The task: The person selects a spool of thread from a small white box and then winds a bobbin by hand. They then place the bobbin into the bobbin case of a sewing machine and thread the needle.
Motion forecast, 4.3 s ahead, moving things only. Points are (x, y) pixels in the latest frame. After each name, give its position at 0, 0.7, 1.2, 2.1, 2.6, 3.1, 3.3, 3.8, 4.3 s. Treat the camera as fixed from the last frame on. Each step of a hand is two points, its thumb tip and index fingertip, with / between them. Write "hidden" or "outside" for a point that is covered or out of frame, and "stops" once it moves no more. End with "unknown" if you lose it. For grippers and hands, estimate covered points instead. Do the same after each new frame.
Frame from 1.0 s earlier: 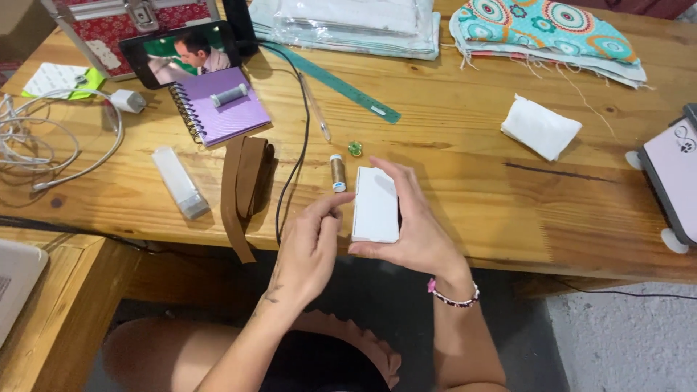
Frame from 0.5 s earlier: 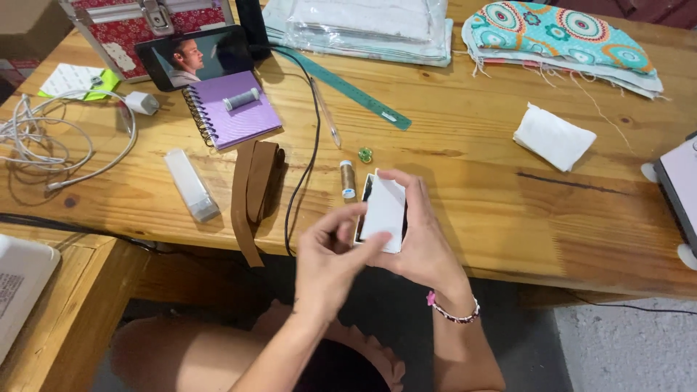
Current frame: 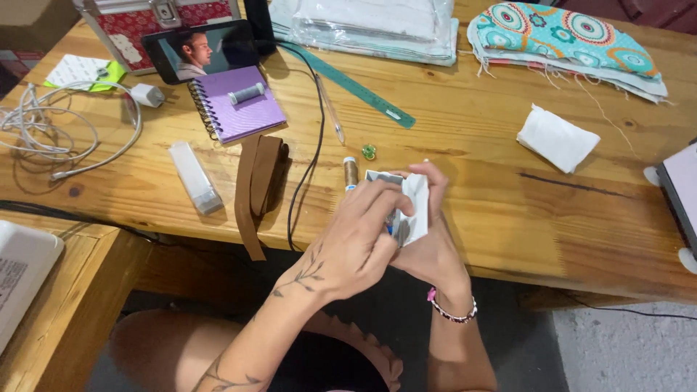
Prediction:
small white box with hinged lid: (401, 208) (383, 209) (409, 195) (438, 156) (448, 178) (437, 188) (424, 191) stops
brown thread spool: (351, 173) (351, 173) (351, 173) (341, 160) (337, 170) stops
small green bobbin: (369, 151) (369, 151) (369, 151) (369, 151) (369, 151) (369, 151) (378, 143) (404, 117) (415, 191)
left hand: (383, 231)/(413, 213) (348, 226)/(329, 176) (345, 203)/(349, 188) (374, 185)/(361, 148) (452, 220)/(416, 130) (431, 237)/(405, 137) (389, 242)/(401, 142) (406, 129)/(415, 107) (419, 167)/(397, 183)
right hand: (366, 254)/(412, 171) (353, 251)/(358, 185) (392, 223)/(391, 180) (420, 159)/(456, 124) (430, 189)/(454, 168) (465, 169)/(453, 169) (479, 169)/(477, 150) (471, 175)/(471, 148) (471, 173)/(469, 147)

